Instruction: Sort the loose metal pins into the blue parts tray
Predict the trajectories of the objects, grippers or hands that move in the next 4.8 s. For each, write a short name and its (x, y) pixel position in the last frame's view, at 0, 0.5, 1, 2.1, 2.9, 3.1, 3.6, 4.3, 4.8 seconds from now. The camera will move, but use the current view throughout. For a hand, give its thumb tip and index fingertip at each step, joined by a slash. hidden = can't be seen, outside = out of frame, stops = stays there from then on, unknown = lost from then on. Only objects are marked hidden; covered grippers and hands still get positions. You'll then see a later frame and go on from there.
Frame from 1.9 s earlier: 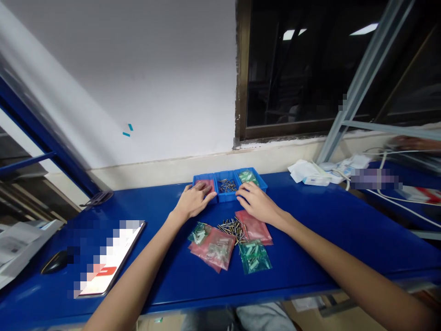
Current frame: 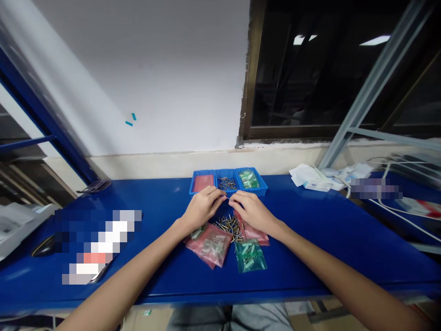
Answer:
thin metal pin: (228, 199) (226, 203) (229, 200) (231, 200) (229, 199) (230, 200) (230, 195) (226, 180) hidden
left hand: (225, 198)/(227, 197) (224, 201)/(225, 199) (230, 201)/(231, 197) (231, 202)/(232, 201) (226, 200)/(227, 195) (228, 202)/(228, 200) (226, 200)/(230, 197) (212, 185)/(217, 180) (218, 191)/(225, 185)
right hand: (231, 201)/(229, 206) (229, 204)/(227, 206) (229, 202)/(225, 205) (231, 202)/(227, 203) (232, 200)/(230, 205) (233, 198)/(232, 203) (235, 197)/(231, 199) (229, 181)/(231, 183) (228, 212)/(227, 212)

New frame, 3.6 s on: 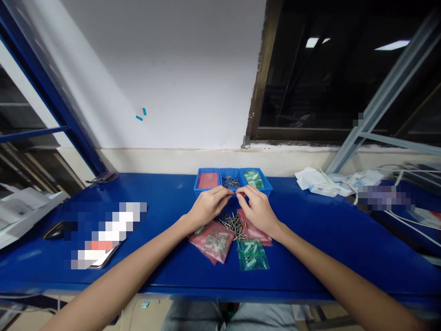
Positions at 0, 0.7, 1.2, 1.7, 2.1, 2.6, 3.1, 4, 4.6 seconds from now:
thin metal pin: (235, 193) (230, 178) hidden hidden hidden hidden hidden hidden hidden
left hand: (230, 197)/(235, 195) (217, 181)/(222, 177) (223, 189)/(230, 183) (227, 194)/(236, 187) (228, 194)/(233, 189) (219, 184)/(222, 181) (225, 180)/(228, 176) (208, 186)/(214, 183) (209, 189)/(215, 187)
right hand: (240, 195)/(235, 197) (234, 179)/(236, 181) (232, 209)/(231, 210) (233, 213)/(234, 217) (240, 209)/(237, 212) (234, 217)/(230, 212) (236, 216)/(231, 217) (237, 218)/(229, 214) (235, 219)/(232, 218)

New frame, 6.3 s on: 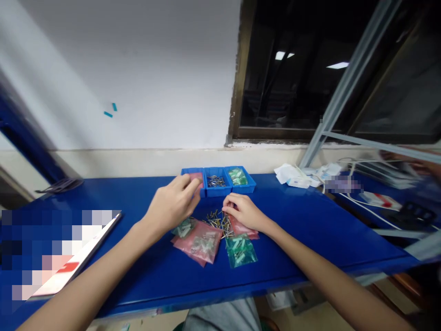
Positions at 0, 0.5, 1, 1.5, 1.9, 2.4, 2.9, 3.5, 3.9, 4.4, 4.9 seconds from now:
left hand: (199, 190)/(201, 184) (201, 195)/(208, 185) (221, 212)/(220, 202) (223, 207)/(218, 208) (215, 207)/(217, 204) (213, 206)/(215, 206) (219, 209)/(217, 214) (220, 210)/(219, 210) (220, 209)/(220, 206) (221, 197)/(227, 188) (220, 198)/(217, 199)
right hand: (225, 207)/(226, 210) (226, 206)/(227, 210) (231, 198)/(231, 202) (229, 200)/(229, 203) (228, 199)/(228, 203) (226, 203)/(220, 208) (229, 202)/(223, 205) (225, 206)/(227, 213) (223, 205)/(226, 212) (228, 198)/(227, 200) (224, 200)/(221, 202)

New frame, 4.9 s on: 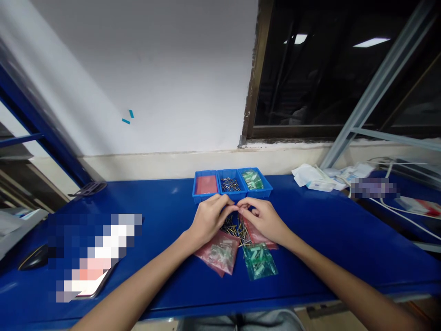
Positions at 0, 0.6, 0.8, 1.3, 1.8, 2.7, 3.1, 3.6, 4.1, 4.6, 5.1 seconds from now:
thin metal pin: (237, 208) (238, 205) (239, 207) (237, 198) hidden hidden hidden hidden hidden hidden hidden
left hand: (236, 207)/(232, 208) (233, 208)/(238, 203) (236, 209)/(240, 207) (229, 198)/(234, 192) (221, 198)/(221, 197) (224, 195)/(226, 193) (226, 194)/(226, 194) (222, 192)/(225, 187) (229, 220)/(227, 215) (226, 218)/(228, 215) (227, 208)/(229, 210)
right hand: (240, 209)/(236, 210) (240, 207)/(240, 210) (239, 208)/(234, 204) (240, 200)/(237, 202) (249, 191)/(243, 190) (253, 194)/(245, 195) (253, 202)/(242, 194) (241, 216)/(235, 214) (235, 218)/(233, 220) (234, 218)/(231, 220) (233, 211)/(230, 213)

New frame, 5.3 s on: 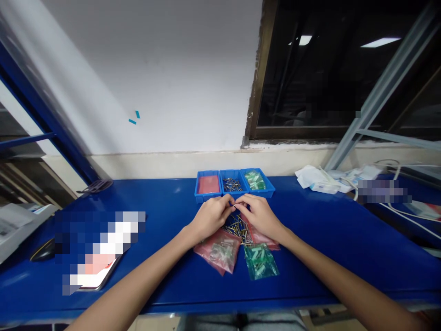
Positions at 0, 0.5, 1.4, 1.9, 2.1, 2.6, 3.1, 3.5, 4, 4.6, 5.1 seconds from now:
pink plastic bag of small parts: (260, 234) (260, 234) (260, 234) (260, 234) (260, 234) (260, 234) (260, 234) (263, 230) (267, 223) (259, 212) (241, 198)
thin metal pin: (234, 205) (235, 201) (235, 204) (236, 204) (237, 185) hidden hidden hidden hidden hidden hidden
left hand: (234, 208)/(234, 207) (231, 202)/(234, 201) (233, 207)/(231, 208) (235, 203)/(234, 203) (223, 192)/(224, 186) (230, 220)/(228, 217) (242, 226)/(244, 224) (237, 222)/(237, 223) (236, 218)/(239, 212) (235, 212)/(246, 203) (232, 196)/(229, 204)
right hand: (237, 205)/(234, 209) (240, 200)/(237, 200) (240, 202)/(237, 208) (238, 204)/(236, 206) (241, 187)/(237, 188) (244, 210)/(244, 209) (257, 222)/(260, 214) (257, 219)/(259, 212) (260, 211)/(270, 210) (252, 198)/(254, 196) (256, 187)/(245, 198)

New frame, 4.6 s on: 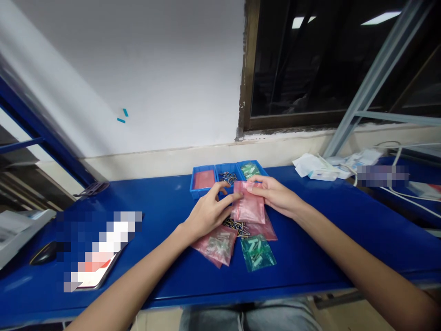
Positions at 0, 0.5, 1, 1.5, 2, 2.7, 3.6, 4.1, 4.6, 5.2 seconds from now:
pink plastic bag of small parts: (249, 202) (231, 189) (244, 190) (242, 194) (240, 195) (211, 176) (203, 178) stops
left hand: (229, 205)/(240, 194) (226, 188)/(223, 197) (239, 214)/(242, 188) (206, 186)/(207, 188) unknown
right hand: (246, 189)/(248, 187) (249, 178)/(239, 190) (247, 185)/(247, 175) (245, 187)/(243, 183) (246, 190)/(241, 174) (228, 175)/(220, 176) (215, 174)/(207, 171) (267, 185)/(260, 181) (278, 177)/(272, 174) (271, 187)/(265, 180)

